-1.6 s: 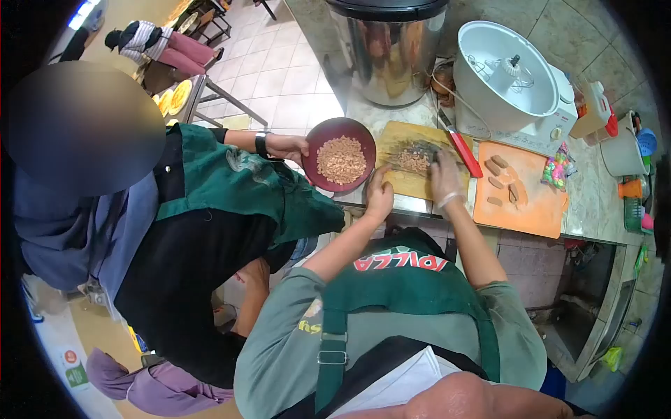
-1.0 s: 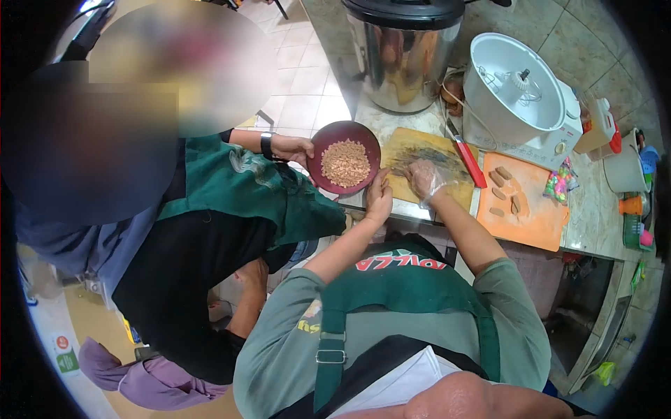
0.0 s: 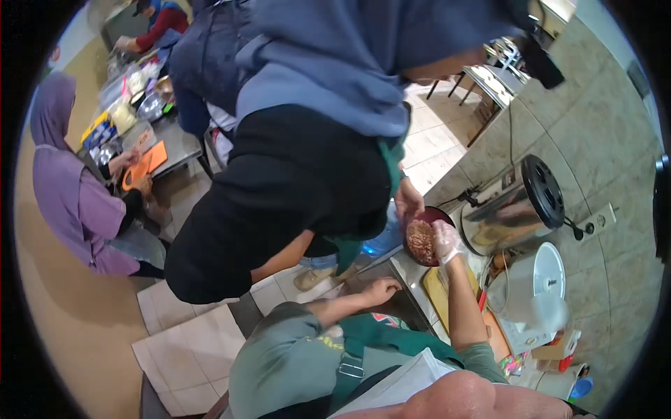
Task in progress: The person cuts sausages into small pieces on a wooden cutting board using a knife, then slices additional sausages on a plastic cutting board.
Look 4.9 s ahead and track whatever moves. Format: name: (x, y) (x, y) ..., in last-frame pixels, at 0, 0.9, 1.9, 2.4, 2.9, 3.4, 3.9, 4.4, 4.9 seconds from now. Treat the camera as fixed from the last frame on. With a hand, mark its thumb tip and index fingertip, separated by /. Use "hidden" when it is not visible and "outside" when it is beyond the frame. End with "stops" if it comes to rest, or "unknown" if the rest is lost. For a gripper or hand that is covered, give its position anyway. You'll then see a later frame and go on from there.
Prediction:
red-handled knife: (483, 295) (483, 295) (483, 295) (483, 295) (483, 295) (483, 291) (472, 302) (458, 311) (439, 307)
short sausage piece: hidden hidden (474, 354) (465, 350) (461, 340) (440, 284) stops
short sausage piece: (468, 352) (468, 352) (468, 352) (468, 351) (467, 342) (446, 279) (445, 275) stops
left hand: (395, 289)/(399, 288) (274, 323)/(268, 322) (372, 339)/(373, 334) (465, 345)/(469, 338) (469, 344)/(468, 335) (450, 285)/(451, 274) (449, 271)/(448, 265) (450, 263)/(448, 261) (440, 241)/(438, 238)
right hand: (436, 224)/(438, 223) (481, 323)/(481, 320) (483, 354)/(483, 355) (466, 353)/(469, 352) (465, 344)/(467, 345) (473, 308)/(483, 298) (471, 317)/(482, 303) (452, 318)/(460, 307) (442, 322)/(449, 307)

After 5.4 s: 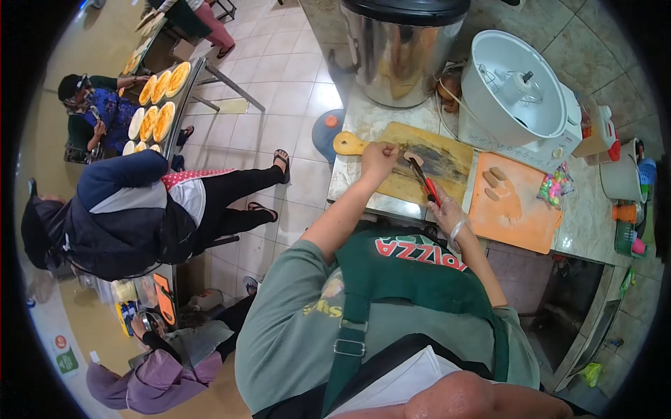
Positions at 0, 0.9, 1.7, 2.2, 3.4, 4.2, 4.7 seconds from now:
red-handled knife: (425, 180) (441, 180) (412, 173) (463, 180) (427, 178) (399, 168) (414, 182)
short sausage piece: (396, 154) (396, 158) (398, 159) hidden (410, 157) stops
short sausage piece: (491, 179) (491, 179) (491, 179) (491, 179) hidden (392, 163) (395, 160)
left hand: (397, 153)/(392, 148) (392, 116)/(386, 105) (396, 158)/(391, 156) (422, 155)/(420, 149) (393, 157)/(383, 152) (393, 165)/(387, 164) (392, 163)/(386, 164)
right hand: (431, 204)/(434, 179) (444, 201)/(452, 177) (416, 197)/(422, 170) (461, 207)/(475, 184) (438, 202)/(440, 175) (410, 188)/(404, 162) (423, 212)/(421, 184)

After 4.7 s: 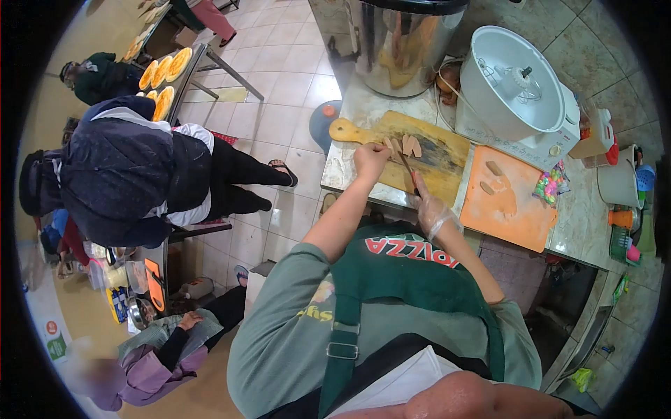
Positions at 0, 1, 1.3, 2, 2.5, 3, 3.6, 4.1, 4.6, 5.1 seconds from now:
red-handled knife: (410, 171) (406, 177) (401, 168) (399, 165) (438, 190) (468, 211) (415, 185) (409, 168) (411, 173) (402, 168)
short sausage piece: (494, 168) (494, 168) (494, 168) (494, 168) (494, 168) (490, 166) (436, 156) (382, 150) stops
left hand: (388, 151)/(382, 151) (389, 151)/(383, 150) (388, 151)/(384, 151) (388, 152)/(383, 151) (431, 147)/(430, 142) (491, 188)/(498, 173) (404, 141)/(395, 129) (383, 153)/(379, 152) (387, 152)/(381, 152) (390, 152)/(381, 151)
right hand: (417, 200)/(417, 172) (416, 206)/(415, 179) (408, 191)/(407, 163) (410, 196)/(407, 167) (449, 211)/(446, 187) (469, 231)/(466, 205) (427, 199)/(417, 178) (419, 185)/(411, 162) (415, 187)/(409, 162) (414, 191)/(408, 165)

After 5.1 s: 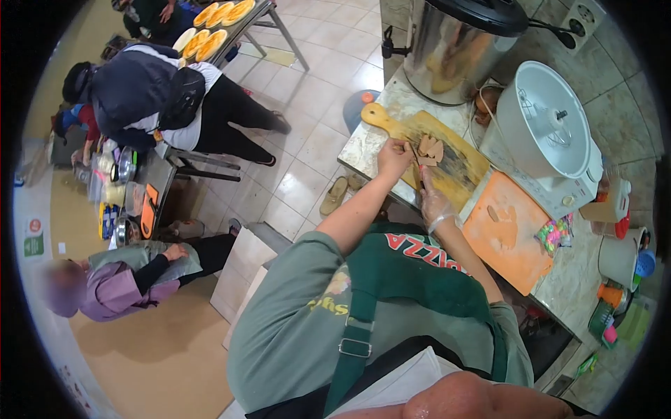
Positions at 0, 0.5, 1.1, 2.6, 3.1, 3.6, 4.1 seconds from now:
red-handled knife: (418, 167) (422, 173) (418, 167) (414, 161) (418, 175) (441, 190) (524, 243)
left hand: (411, 149)/(403, 146) (410, 156)/(403, 152) (410, 154)/(404, 152) (410, 155)/(405, 153) (409, 156)/(405, 153) (405, 148)/(402, 144) (492, 218)/(495, 216)
right hand: (422, 191)/(424, 165) (426, 197)/(427, 171) (422, 192)/(425, 166) (419, 189)/(419, 160) (426, 212)/(426, 183) (446, 219)/(451, 194) (511, 258)/(527, 245)

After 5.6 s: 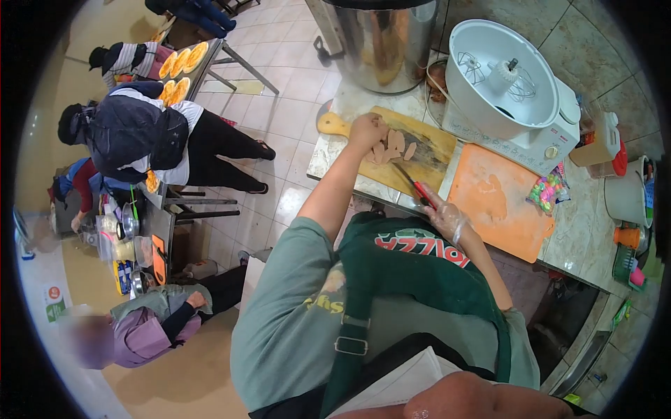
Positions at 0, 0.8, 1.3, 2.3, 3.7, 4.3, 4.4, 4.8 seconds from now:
red-handled knife: (414, 184) (402, 165) (381, 163) (376, 156) (374, 153) (382, 171) (379, 163) (372, 155)
left hand: (383, 131)/(377, 125) (367, 141)/(365, 135) (371, 143)/(367, 138) (368, 141)/(365, 142) stops
right hand: (427, 208)/(424, 183) (405, 186)/(410, 162) (383, 185)/(390, 160) (383, 187)/(384, 158) (380, 180)/(381, 153) (386, 198)/(390, 170) (382, 194)/(388, 164) (377, 181)/(380, 155)

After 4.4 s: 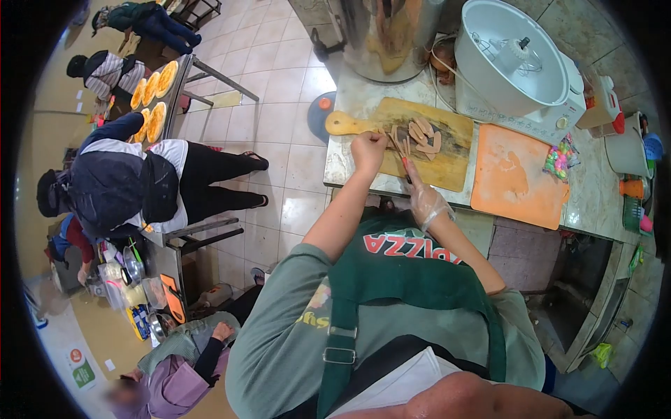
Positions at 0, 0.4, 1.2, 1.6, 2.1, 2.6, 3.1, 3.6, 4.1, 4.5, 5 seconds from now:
red-handled knife: (403, 159) (393, 152) (390, 154) (402, 168) (414, 172) (413, 159) (417, 157) (431, 150) (477, 154) (490, 163) (489, 161)
left hand: (384, 138)/(380, 140) (383, 139)/(380, 140) (383, 143)/(378, 140) (383, 142)/(378, 139) (385, 135)/(381, 131) (399, 143)/(377, 130) (398, 140)/(381, 126) (385, 134)/(380, 124) (416, 140)/(429, 124) (443, 145)/(453, 133) (450, 143)/(444, 131)
right hand: (411, 192)/(413, 159) (404, 179)/(401, 151) (402, 179)/(397, 150) (411, 200)/(410, 169) (427, 200)/(422, 173) (429, 192)/(414, 165) (437, 198)/(420, 166) (450, 185)/(434, 160) (480, 189)/(482, 165) (492, 196)/(495, 173) (495, 192)/(495, 169)

